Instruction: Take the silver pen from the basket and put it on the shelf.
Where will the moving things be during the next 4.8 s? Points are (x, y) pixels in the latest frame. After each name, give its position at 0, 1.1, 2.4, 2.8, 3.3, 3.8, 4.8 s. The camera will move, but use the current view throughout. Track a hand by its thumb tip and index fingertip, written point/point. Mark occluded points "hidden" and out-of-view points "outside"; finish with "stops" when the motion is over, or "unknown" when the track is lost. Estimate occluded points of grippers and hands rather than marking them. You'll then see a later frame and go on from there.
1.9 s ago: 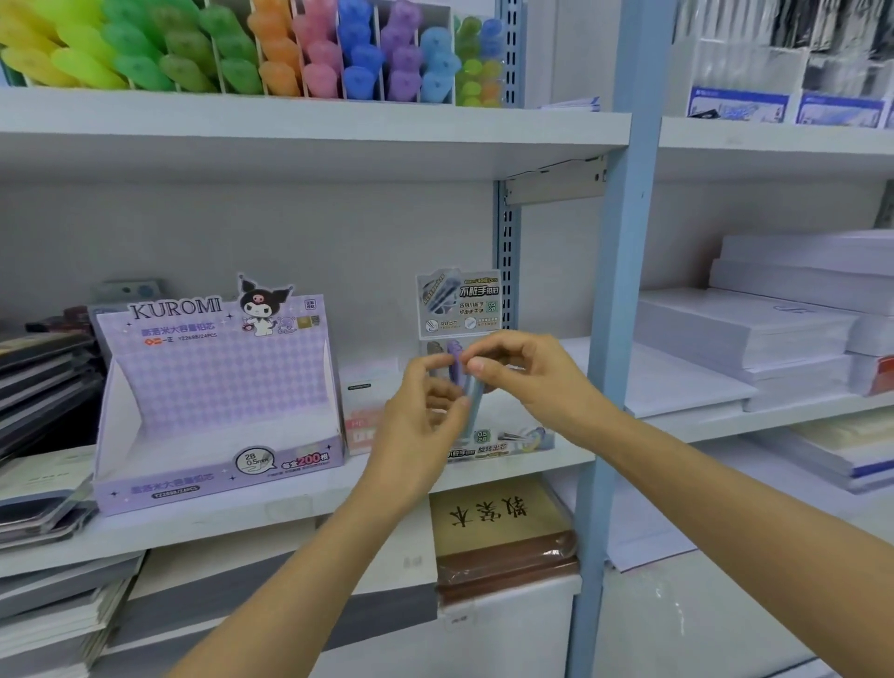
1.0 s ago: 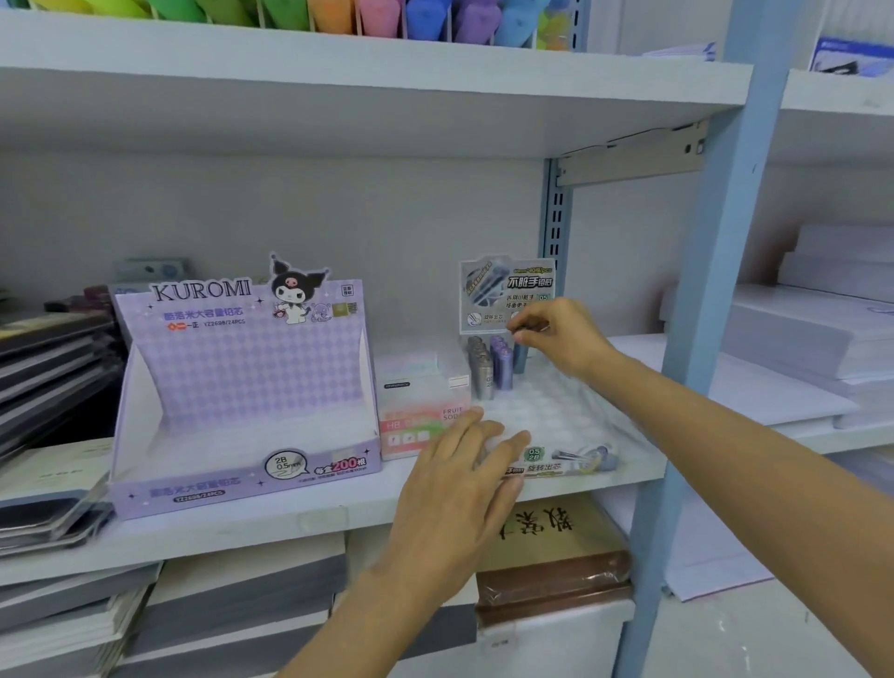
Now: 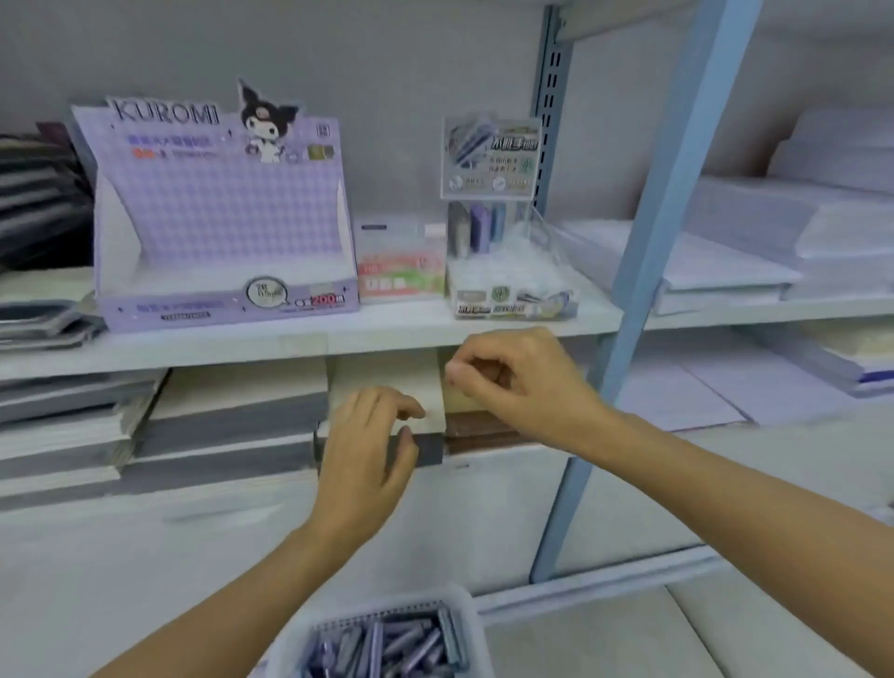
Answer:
silver pencil lead tube: hidden hidden (391, 551) (392, 465) (451, 382) (486, 191) hidden
purple pencil lead tube: hidden hidden (381, 581) (350, 519) (394, 409) (392, 303) (422, 270)
purple pencil lead tube: hidden hidden (337, 573) (320, 479) (360, 350) (365, 260) (365, 237)
left hand: (406, 425)/(419, 413) (390, 641)/(371, 636) (373, 552)/(372, 577) (368, 462)/(361, 481) (430, 341)/(413, 384) (406, 232)/(421, 251) (406, 208)/(420, 210)
right hand: (449, 358)/(454, 379) (402, 664)/(405, 621) (382, 567)/(394, 572) (394, 474)/(387, 492) (437, 359)/(423, 318) (494, 182)/(493, 147) (453, 230)/(459, 215)

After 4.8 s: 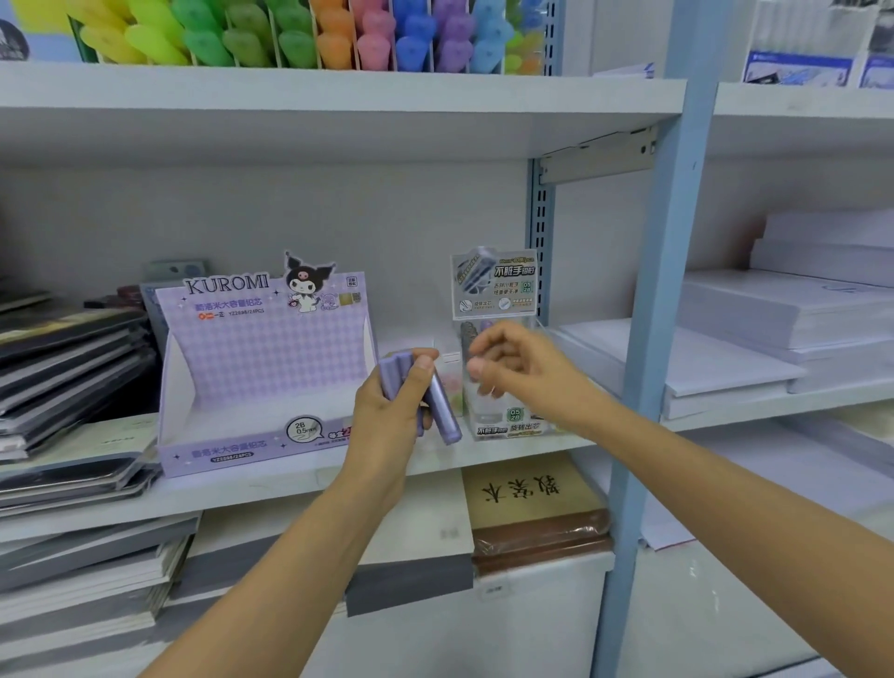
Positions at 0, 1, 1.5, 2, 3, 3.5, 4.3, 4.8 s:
purple pencil lead tube: (441, 410) (499, 346) (495, 354) hidden hidden (495, 353) stops
purple pencil lead tube: (407, 377) (437, 393) (433, 392) (465, 395) (507, 351) (506, 354) hidden hidden
purple pencil lead tube: (390, 383) (416, 391) (416, 396) (442, 401) (436, 376) (440, 386) (466, 381) (479, 367)
left hand: (424, 356)/(436, 356) (452, 369)/(465, 357) (454, 388)/(463, 377) (487, 389)/(486, 390) (471, 363)/(473, 369) (455, 383)/(464, 377) (474, 393)/(461, 368) (480, 364)/(476, 345)
right hand: (465, 370)/(470, 354) (507, 327)/(501, 310) (494, 350)/(492, 342) (471, 373)/(452, 358) (501, 321)/(492, 314) (513, 333)/(507, 328) (490, 369)/(480, 352) (502, 372)/(495, 355)

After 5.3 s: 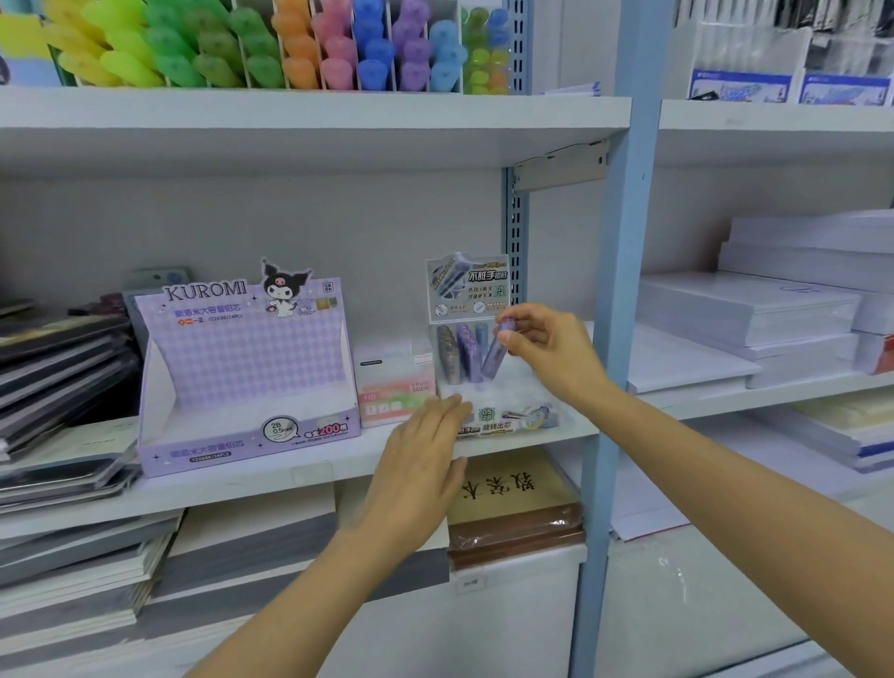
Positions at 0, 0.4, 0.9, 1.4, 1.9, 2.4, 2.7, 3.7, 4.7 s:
purple pencil lead tube: (496, 350) (479, 363) stops
left hand: (463, 448)/(471, 394) (456, 450)/(472, 392) (426, 484)/(438, 439) outside outside outside outside outside outside
right hand: (501, 334)/(496, 321) (474, 356)/(469, 342) (466, 379)/(459, 369) outside outside outside outside outside outside

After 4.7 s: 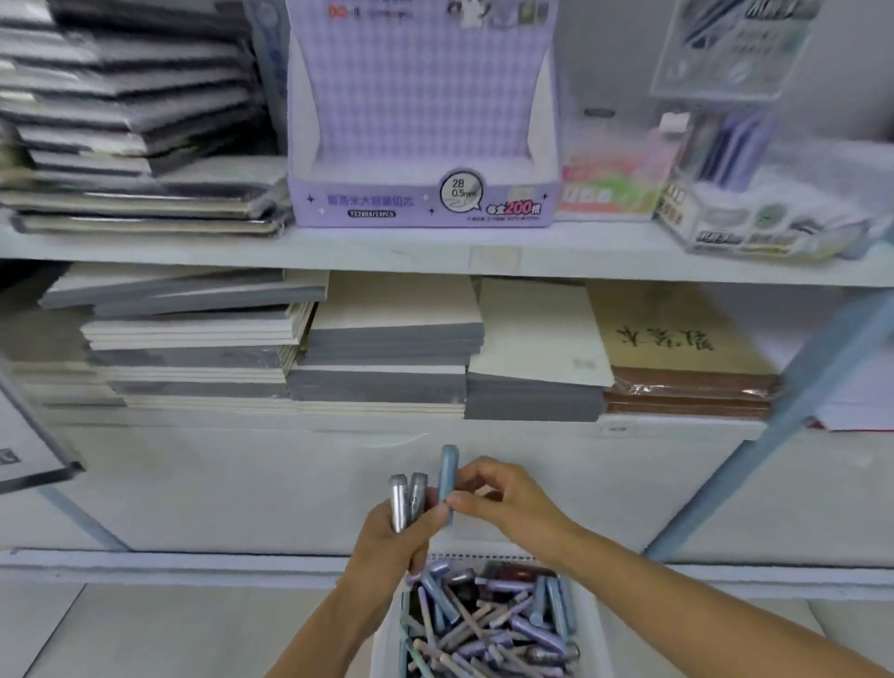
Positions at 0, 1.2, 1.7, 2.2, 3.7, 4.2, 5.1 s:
blue pencil lead tube: (447, 478) (745, 117) (729, 134) hidden hidden hidden hidden
silver pencil lead tube: (418, 503) (726, 96) (702, 124) (738, 110) (757, 130) hidden hidden
silver pencil lead tube: (398, 506) (610, 152) (604, 169) (621, 167) (634, 199) (712, 164) (686, 191)
left hand: (446, 505)/(442, 513) (757, 88)/(749, 93) (725, 117)/(724, 120) (759, 111)/(759, 115) (712, 187)/(706, 174) (723, 294)/(747, 180) (690, 317)/(736, 198)
right hand: (448, 497)/(448, 489) (756, 101)/(752, 78) (733, 127)/(745, 102) (796, 42)/(768, 38) (787, 53)/(767, 31) (818, 80)/(810, 54) (761, 150)/(751, 120)

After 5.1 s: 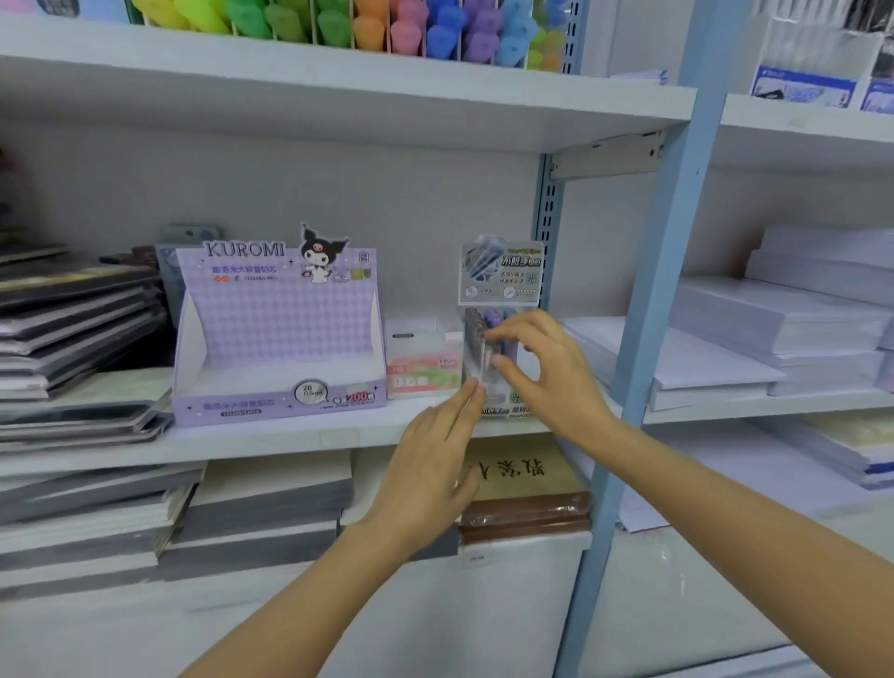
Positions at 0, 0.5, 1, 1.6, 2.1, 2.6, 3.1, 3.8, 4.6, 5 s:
purple pencil lead tube: hidden hidden outside outside outside outside outside (316, 666) (423, 401) (442, 353)
purple pencil lead tube: hidden hidden hidden hidden outside outside outside (339, 667) (443, 400) (461, 351)
blue pencil lead tube: hidden hidden outside outside outside outside outside (357, 628) (535, 327) (529, 312)
left hand: (481, 461)/(488, 383) outside outside outside outside outside outside (346, 652)/(351, 654) (462, 389)/(461, 389) (478, 355)/(475, 345)
right hand: (497, 353)/(490, 335) (351, 671)/(347, 673) outside outside outside outside outside (348, 615)/(358, 606) (553, 306)/(550, 293) (537, 300)/(534, 287)

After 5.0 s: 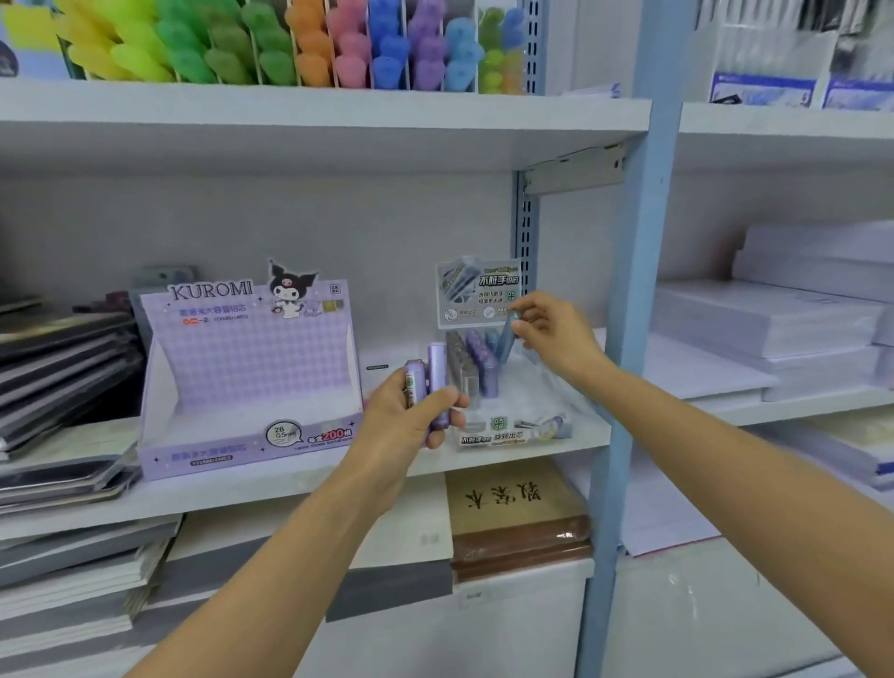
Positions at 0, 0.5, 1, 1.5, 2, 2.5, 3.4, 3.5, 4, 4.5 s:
purple pencil lead tube: (415, 389) (423, 387) (432, 385) (403, 373) (434, 377) (429, 378) (438, 378) (440, 379) (441, 379) (458, 375)
purple pencil lead tube: (437, 383) (449, 382) (461, 378) (463, 368) (490, 406) (514, 342) (513, 340) (513, 339) (512, 343) (508, 344)
blue pencil lead tube: (506, 337) (500, 349) hidden hidden hidden (497, 354) (497, 354) (497, 354) (497, 354) hidden
left hand: (452, 388)/(449, 377) (459, 384)/(456, 378) (468, 384)/(469, 381) (450, 366)/(450, 359) (484, 380)/(456, 351) (445, 369)/(462, 370) (448, 380)/(457, 389) (449, 381)/(458, 389) (450, 381)/(460, 388) (464, 379)/(475, 386)
right hand: (515, 323)/(511, 310) (504, 341)/(498, 328) (494, 319)/(480, 311) (492, 387)/(497, 375) (480, 369)/(465, 363) (527, 317)/(521, 312) (518, 322)/(515, 317) (515, 320)/(511, 315) (514, 322)/(513, 319) (490, 306)/(475, 300)

